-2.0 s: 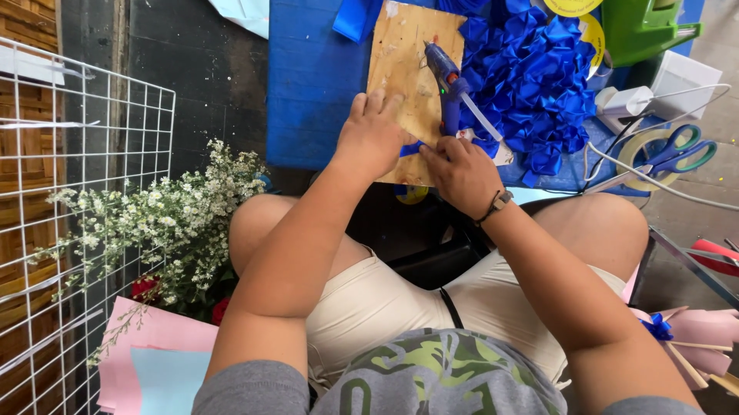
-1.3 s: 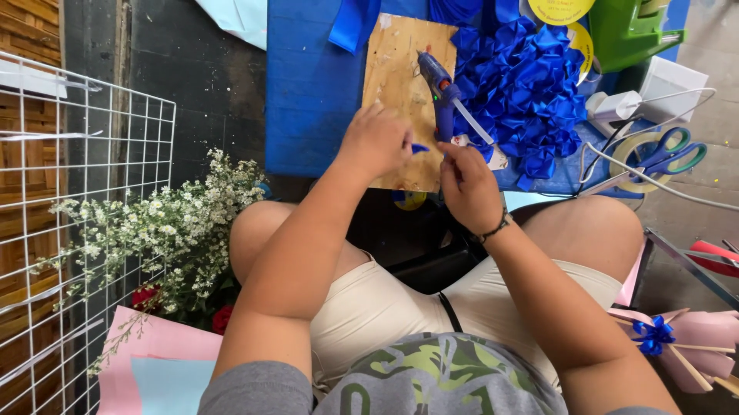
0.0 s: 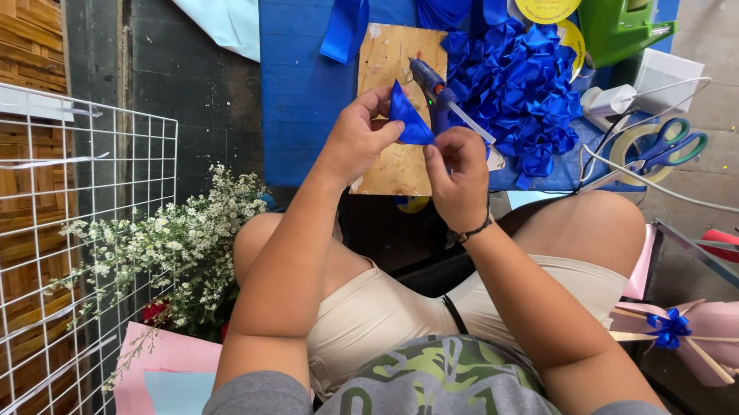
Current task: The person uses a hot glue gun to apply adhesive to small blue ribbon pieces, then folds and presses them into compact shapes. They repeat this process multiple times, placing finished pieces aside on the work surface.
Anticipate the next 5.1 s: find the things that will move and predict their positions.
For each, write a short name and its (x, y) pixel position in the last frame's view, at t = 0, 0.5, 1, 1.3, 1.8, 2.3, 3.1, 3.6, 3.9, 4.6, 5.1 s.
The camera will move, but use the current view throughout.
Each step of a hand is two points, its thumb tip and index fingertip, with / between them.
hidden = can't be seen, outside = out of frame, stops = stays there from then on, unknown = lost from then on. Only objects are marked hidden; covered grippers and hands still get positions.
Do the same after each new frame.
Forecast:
blue satin ribbon piece: (409, 119) (410, 114) (409, 111) (410, 112) (413, 105) (415, 108) (428, 109) (430, 113) (428, 112) (424, 125) (416, 120)
left hand: (404, 124)/(404, 89) (412, 128)/(410, 84) (419, 129)/(408, 83) (419, 130)/(412, 83) (417, 130)/(406, 86) (416, 131)/(410, 86) (423, 136)/(419, 88) (422, 135)/(420, 88) (428, 136)/(420, 87) (424, 144)/(425, 95) (427, 138)/(418, 93)
right hand: (431, 144)/(436, 140) (433, 134)/(429, 137) (427, 134)/(425, 141) (427, 137)/(423, 136) (428, 133)/(422, 139) (432, 141)/(429, 136) (431, 131)/(434, 131) (434, 130)/(434, 132) (437, 131)/(432, 134) (449, 116)/(447, 106) (438, 133)/(433, 127)

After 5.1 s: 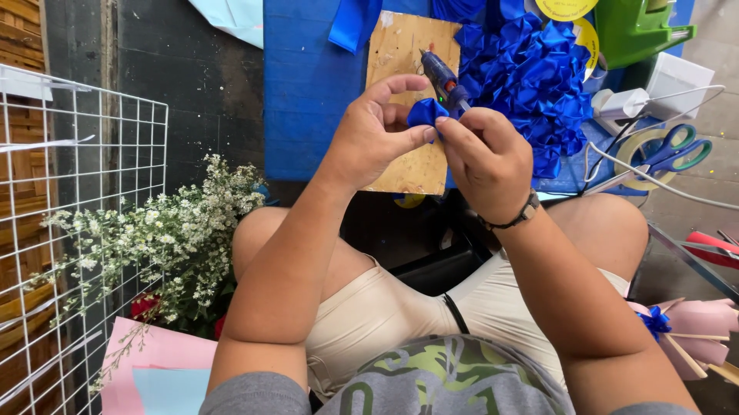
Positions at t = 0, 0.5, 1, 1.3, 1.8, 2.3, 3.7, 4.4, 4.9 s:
blue satin ribbon piece: (426, 113) (427, 119) (433, 114) (434, 114) (436, 115) (436, 117) (441, 127) (417, 193) hidden
left hand: (437, 132)/(429, 85) (434, 133)/(433, 90) (432, 137)/(430, 81) (431, 134)/(430, 83) (433, 136)/(429, 83) (432, 137)/(430, 87) (427, 150)/(431, 86) (388, 125)/(407, 80) (347, 70)/(351, 48)
right hand: (448, 127)/(444, 121) (443, 127)/(441, 108) (454, 120)/(448, 124) (453, 124)/(451, 129) (451, 123)/(453, 129) (450, 124)/(445, 128) (477, 124)/(456, 119) (435, 188)/(431, 191) (507, 183)/(498, 177)

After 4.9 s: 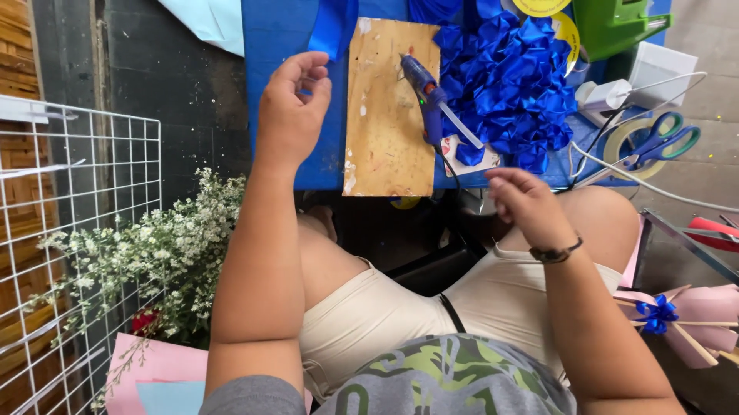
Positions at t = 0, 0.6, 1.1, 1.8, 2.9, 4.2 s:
blue satin ribbon piece: (331, 29) (331, 29) (332, 32) (372, 117) (378, 120) (379, 120)
blue hot glue gun: (425, 85) (427, 90) (427, 84) (442, 105) (421, 111) (425, 134)
left hand: (324, 80)/(327, 59) (314, 67)/(321, 45) (324, 57)/(326, 63) (372, 138)/(364, 100) (377, 140)/(371, 102) (379, 136)/(371, 96)
right hand: (494, 182)/(485, 176) (434, 141)/(448, 112) (415, 116)/(432, 110) (422, 129)/(431, 133) (406, 128)/(414, 112) (406, 152)/(430, 144)

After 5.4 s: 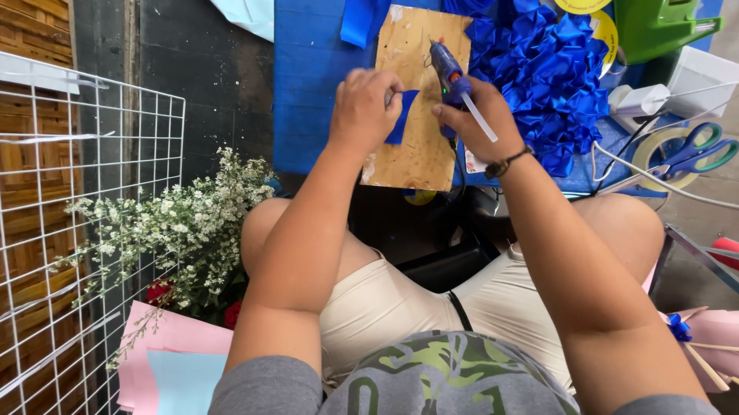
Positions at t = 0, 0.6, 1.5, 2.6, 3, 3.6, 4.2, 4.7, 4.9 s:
blue satin ribbon piece: (401, 116) (407, 161) (403, 155) (416, 156) (413, 156) (427, 148) (429, 122) (435, 118) (435, 114)
left hand: (396, 95)/(397, 97) (422, 143)/(424, 142) (395, 141)/(409, 144) (400, 149)/(409, 157) (409, 150)/(415, 152) (418, 144)/(412, 144) (423, 130)/(427, 104) (433, 133)/(439, 113) (437, 131)/(441, 109)
right hand: (437, 108)/(446, 112) (438, 153)/(432, 142) (427, 161)/(423, 155) (440, 159)/(430, 148) (437, 168)/(427, 157) (460, 162)/(450, 144) (442, 153)/(439, 149) (450, 146)/(465, 121) (453, 138)/(453, 130)

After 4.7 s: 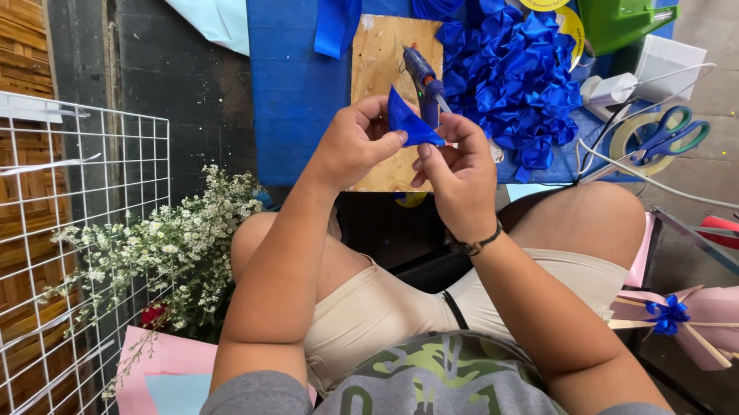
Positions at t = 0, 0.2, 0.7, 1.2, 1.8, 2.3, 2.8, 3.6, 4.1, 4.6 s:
blue satin ribbon piece: (409, 120) (409, 117) (407, 110) (411, 113) (409, 98) (420, 107) (426, 103) (419, 110) (415, 118) (415, 119)
left hand: (407, 135)/(412, 115) (411, 133)/(413, 111) (418, 131)/(412, 98) (419, 129)/(411, 89) (413, 123)/(403, 81) (418, 124)/(417, 92) (426, 127)/(421, 90) (422, 132)/(420, 99) stops
right hand: (426, 147)/(439, 121) (428, 138)/(428, 131) (428, 134)/(432, 135) (427, 135)/(432, 135) (446, 139)/(438, 123) (438, 131)/(438, 126) (435, 122)/(442, 116) (446, 117)/(442, 90) (439, 117)/(425, 117) (454, 113)/(434, 110)

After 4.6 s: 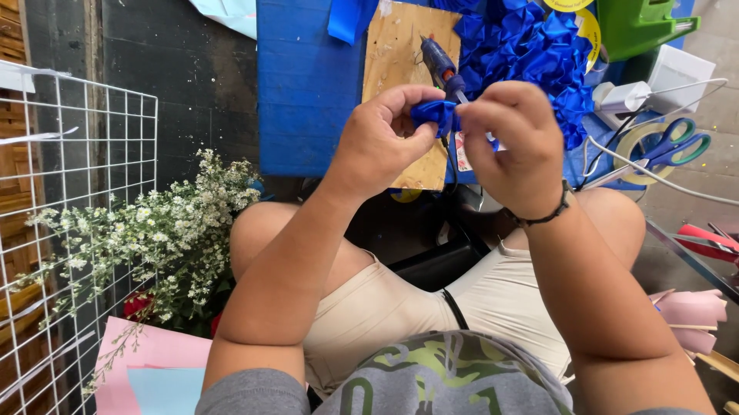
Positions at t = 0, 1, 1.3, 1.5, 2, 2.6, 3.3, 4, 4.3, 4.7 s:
blue satin ribbon piece: (433, 114) (439, 113) (438, 117) (439, 118) (439, 115) (454, 101) (462, 99) (463, 97) (460, 102) (464, 125)
left hand: (433, 127)/(442, 94) (437, 128)/(444, 91) (440, 131)/(447, 93) (442, 131)/(448, 95) (454, 134)/(448, 93) (450, 127)/(436, 78) (454, 122)/(439, 84) (454, 122)/(438, 82) (448, 120)/(433, 78) (451, 121)/(444, 82)
right hand: (476, 110)/(456, 106) (474, 104)/(457, 109) (465, 116)/(452, 111) (459, 122)/(454, 115) (456, 118)/(466, 115) (475, 106)/(469, 118) (469, 112)/(464, 123) (473, 110)/(470, 126) (492, 116)/(474, 100) (485, 123)/(479, 125)

